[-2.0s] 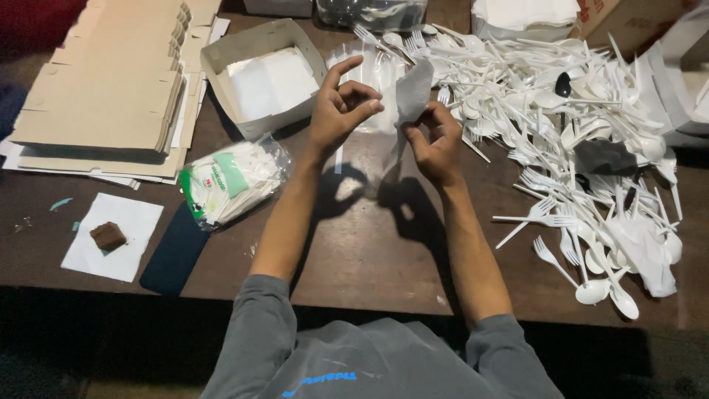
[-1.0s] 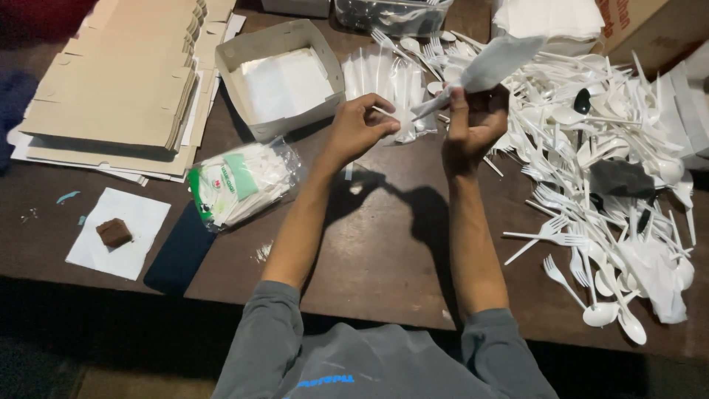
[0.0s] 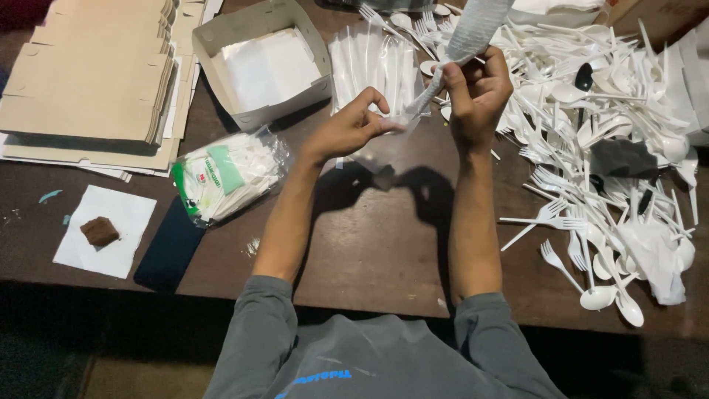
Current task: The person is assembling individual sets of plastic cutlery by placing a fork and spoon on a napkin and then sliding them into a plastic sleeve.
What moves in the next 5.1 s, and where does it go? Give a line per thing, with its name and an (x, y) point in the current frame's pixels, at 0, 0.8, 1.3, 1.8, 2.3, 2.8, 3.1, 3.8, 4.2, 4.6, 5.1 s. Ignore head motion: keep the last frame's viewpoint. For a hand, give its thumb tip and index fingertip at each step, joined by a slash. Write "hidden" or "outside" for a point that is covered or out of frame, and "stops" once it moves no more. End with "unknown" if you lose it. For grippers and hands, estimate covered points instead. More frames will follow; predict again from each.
napkin-wrapped cutlery bundle: (463, 47) (475, 49) (472, 52) (452, 52) (433, 49) (417, 62) (419, 60) (426, 87) (418, 95) (401, 105) (390, 109)
clear plastic sleeve: (392, 135) (390, 136) (398, 138) (399, 125) (393, 116) (397, 113) (398, 110) (411, 114) (406, 111) (396, 117) (387, 116)
left hand: (397, 126)/(385, 117) (397, 115)/(394, 113) (400, 112)/(396, 96) (397, 98)/(392, 84) (390, 96)/(388, 65) (394, 111)/(396, 100) (394, 90)/(401, 82) (408, 122)/(408, 78) (402, 119)/(398, 67) (406, 113)/(404, 83) (404, 106)/(397, 64)
right hand: (447, 63)/(459, 61) (464, 60)/(476, 59) (464, 58)/(476, 59) (441, 63)/(455, 63) (416, 72)/(429, 64) (407, 84)/(417, 74) (409, 81)/(418, 73) (435, 82)/(444, 52) (423, 84)/(429, 63) (409, 95)/(413, 86) (398, 101)/(398, 90)

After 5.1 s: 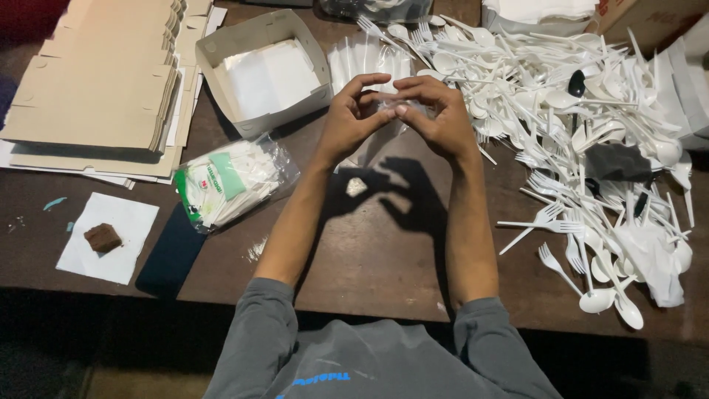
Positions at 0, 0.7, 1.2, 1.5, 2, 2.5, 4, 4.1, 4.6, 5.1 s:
napkin-wrapped cutlery bundle: (385, 117) (385, 121) (392, 116) (409, 116) (403, 119) (401, 114) (346, 109) (386, 108) (465, 118) (458, 119)
clear plastic sleeve: (383, 124) (384, 125) (390, 120) (408, 118) (403, 119) (401, 112) (346, 109) (386, 108) (465, 118) (458, 119)
paper-wrapped toothpick: hidden hidden hidden hidden hidden hidden (398, 112) (438, 80) (547, 69) (487, 92)
left hand: (399, 114)/(392, 74) (390, 110)/(381, 79) (404, 126)/(398, 89) (390, 126)/(400, 115) (397, 114)/(401, 107) (393, 139)/(394, 119) (337, 138)/(334, 115) (372, 138)/(369, 122) (444, 146)/(443, 126) (438, 146)/(439, 128)
right hand: (394, 109)/(393, 99) (405, 101)/(408, 101) (403, 91)/(404, 93) (435, 76)/(437, 81) (415, 82)/(418, 84) (410, 83)/(414, 86) (393, 98)/(401, 64) (444, 70)/(453, 39) (571, 59)/(591, 49) (507, 76)/(514, 69)

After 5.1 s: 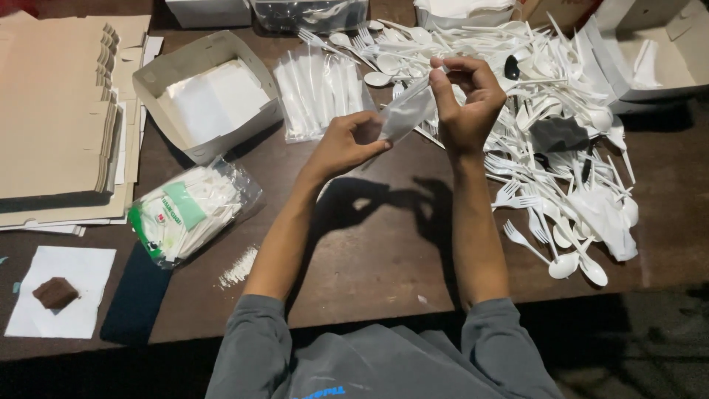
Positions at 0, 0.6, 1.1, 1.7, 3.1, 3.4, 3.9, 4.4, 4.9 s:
napkin-wrapped cutlery bundle: (403, 117) (399, 122) (393, 128) (386, 123) (345, 91) (339, 90) (337, 117) (337, 92) hidden
clear plastic sleeve: (403, 117) (399, 122) (393, 128) (386, 123) (350, 100) (343, 99) (339, 123) (339, 95) hidden
paper-wrapped toothpick: (419, 89) (421, 91) (403, 107) hidden hidden hidden hidden hidden hidden
open cardboard tray with napkins: (208, 96) (208, 96) (208, 96) (208, 96) (208, 96) (208, 96) (208, 96) (208, 96) (197, 87)
left hand: (389, 146)/(387, 129) (383, 150)/(385, 131) (380, 154)/(382, 133) (385, 150)/(383, 122) (327, 79)/(328, 73) (318, 79)/(309, 72) (327, 109)/(323, 108) (296, 121)/(289, 106) (259, 129)/(242, 121)
right hand: (436, 71)/(441, 64) (454, 68)/(457, 70) (421, 84)/(425, 81) (400, 87)/(396, 84) (351, 109)/(356, 88) (348, 101)/(352, 85) (326, 152)/(343, 127) (347, 134)/(349, 124) (283, 102)/(289, 93)

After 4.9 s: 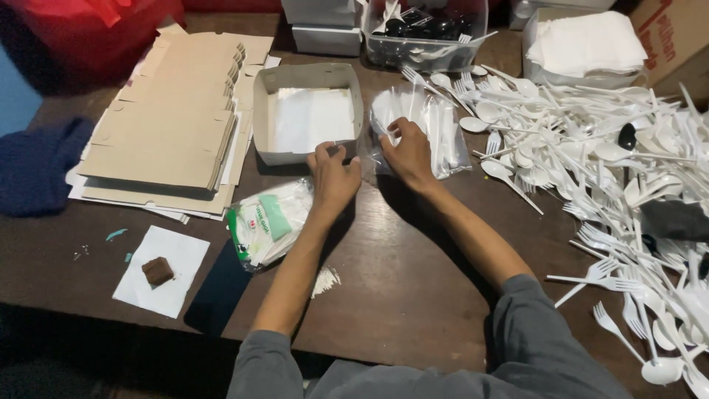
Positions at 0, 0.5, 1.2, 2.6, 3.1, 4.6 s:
clear plastic fork: hidden hidden hidden (538, 188) (458, 226) (523, 188)
clear plastic spoon: hidden hidden hidden hidden (460, 229) (468, 248)
left hand: (357, 161)/(340, 150) (356, 157)/(341, 147) (490, 193)/(498, 191) (520, 170)/(526, 164) (427, 185)/(438, 169) (495, 198)/(497, 171)
right hand: (382, 138)/(389, 131) (365, 138)/(372, 141) (521, 167)/(523, 165) (541, 196)/(556, 178) (467, 229)/(469, 221) (540, 178)/(543, 183)

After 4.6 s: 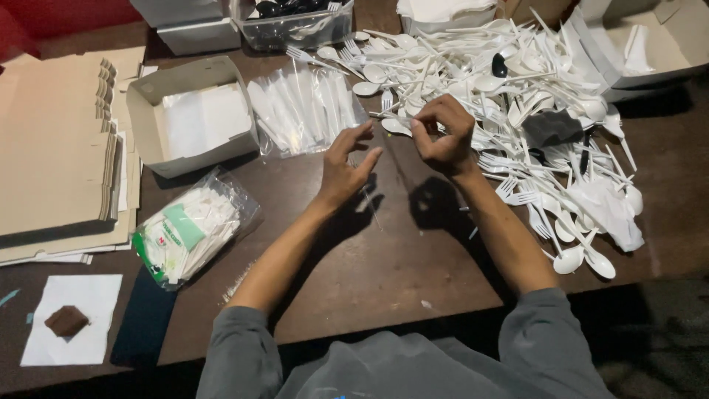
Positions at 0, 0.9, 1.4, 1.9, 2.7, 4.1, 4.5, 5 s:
clear plastic fork: (401, 131) (356, 189) (366, 182) (379, 179) (370, 194) stops
clear plastic spoon: (370, 202) (356, 197) (350, 196) (368, 192) stops
white paper napkin: hidden hidden hidden hidden hidden (212, 119) (213, 116) (191, 102)
left hand: (381, 148)/(373, 122) (326, 161)/(325, 144) (327, 171)/(328, 166) (355, 173)/(355, 160) (347, 169)/(349, 164) (186, 174)/(186, 177) (187, 175)/(186, 177) (184, 169)/(184, 176)
right hand: (413, 118)/(415, 122) (343, 179)/(341, 176) (366, 192)/(372, 192) (380, 181)/(383, 182) (366, 196)/(370, 196) (213, 98)/(206, 69) (201, 84)/(201, 79) (176, 59)/(176, 50)

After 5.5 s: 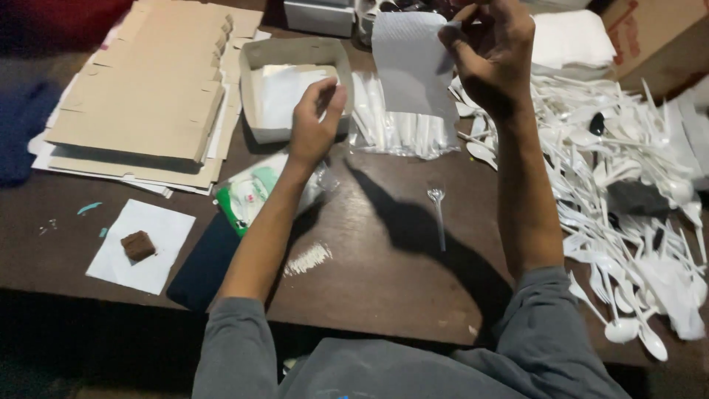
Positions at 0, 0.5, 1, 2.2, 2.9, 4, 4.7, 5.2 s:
white paper napkin: (413, 67) (510, 176) (473, 221) (436, 221) stops
clear plastic sleeve: hidden hidden hidden hidden hidden hidden (289, 105) (338, 73)
left hand: (341, 93)/(338, 81) (471, 161)/(464, 163) (445, 193)/(439, 190) (451, 184)/(448, 177) (452, 200)/(450, 192) (273, 136)/(270, 137) stops
right hand: (444, 31)/(456, 26) (565, 148)/(581, 124) (507, 198)/(508, 175) (466, 199)/(470, 163) (481, 194)/(479, 168) (315, 90)/(316, 77) (299, 109)/(304, 96) (358, 65)/(347, 39)

